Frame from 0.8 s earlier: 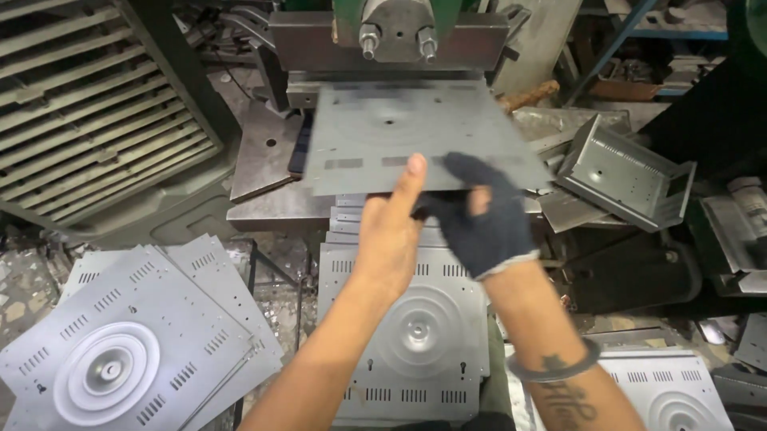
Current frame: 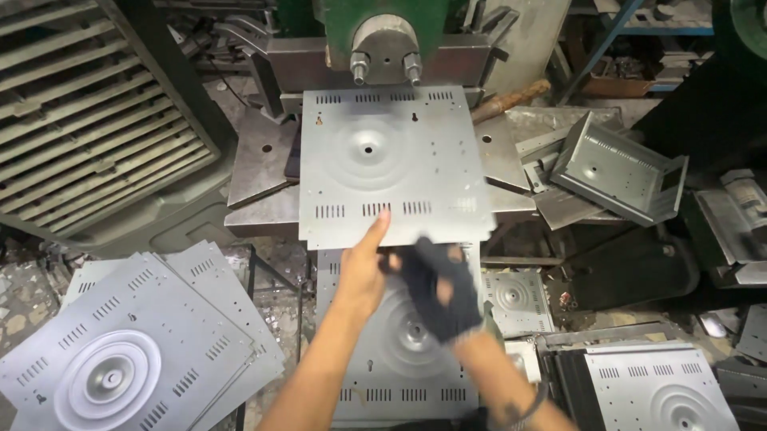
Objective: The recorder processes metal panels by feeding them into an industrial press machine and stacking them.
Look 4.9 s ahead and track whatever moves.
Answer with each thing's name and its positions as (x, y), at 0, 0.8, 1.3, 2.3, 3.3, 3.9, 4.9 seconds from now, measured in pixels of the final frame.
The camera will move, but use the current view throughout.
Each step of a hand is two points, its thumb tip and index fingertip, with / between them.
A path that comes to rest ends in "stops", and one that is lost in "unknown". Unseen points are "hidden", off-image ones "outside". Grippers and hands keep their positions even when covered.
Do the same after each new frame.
gray slotted metal panel: (393, 165) (446, 149) (401, 142) (394, 336) stops
gray slotted metal panel: (126, 359) (126, 359) (126, 359) (113, 368) (102, 372) (166, 254) (361, 144)
left hand: (394, 210)/(394, 225) (388, 151)/(372, 152) (324, 136)/(321, 139) outside outside (70, 371)/(70, 315) (398, 159)/(407, 187)
right hand: (396, 262)/(398, 249) (483, 215)/(504, 181) (416, 202)/(448, 174) (439, 338)/(419, 353) (424, 338)/(406, 352) (372, 358)/(351, 337) (405, 212)/(425, 177)

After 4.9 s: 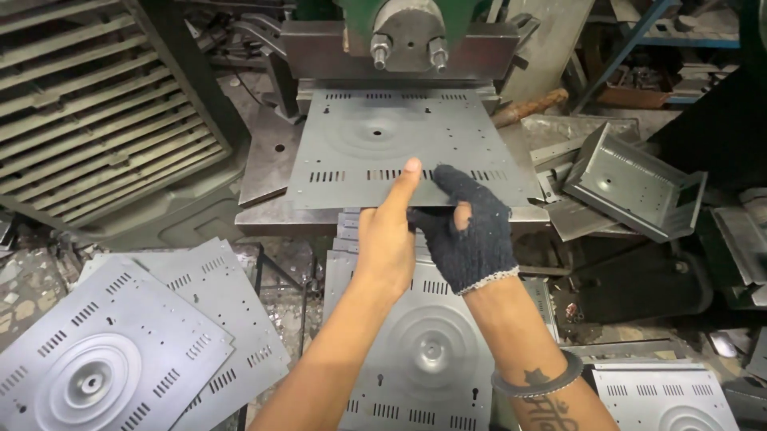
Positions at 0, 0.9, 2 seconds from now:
gray slotted metal panel: (401, 144) (452, 200) (403, 163)
left hand: (421, 160)/(426, 188) (305, 192)/(348, 186) (327, 174)/(324, 158)
right hand: (421, 213)/(444, 179) (520, 261)/(533, 250) (407, 240)/(427, 202)

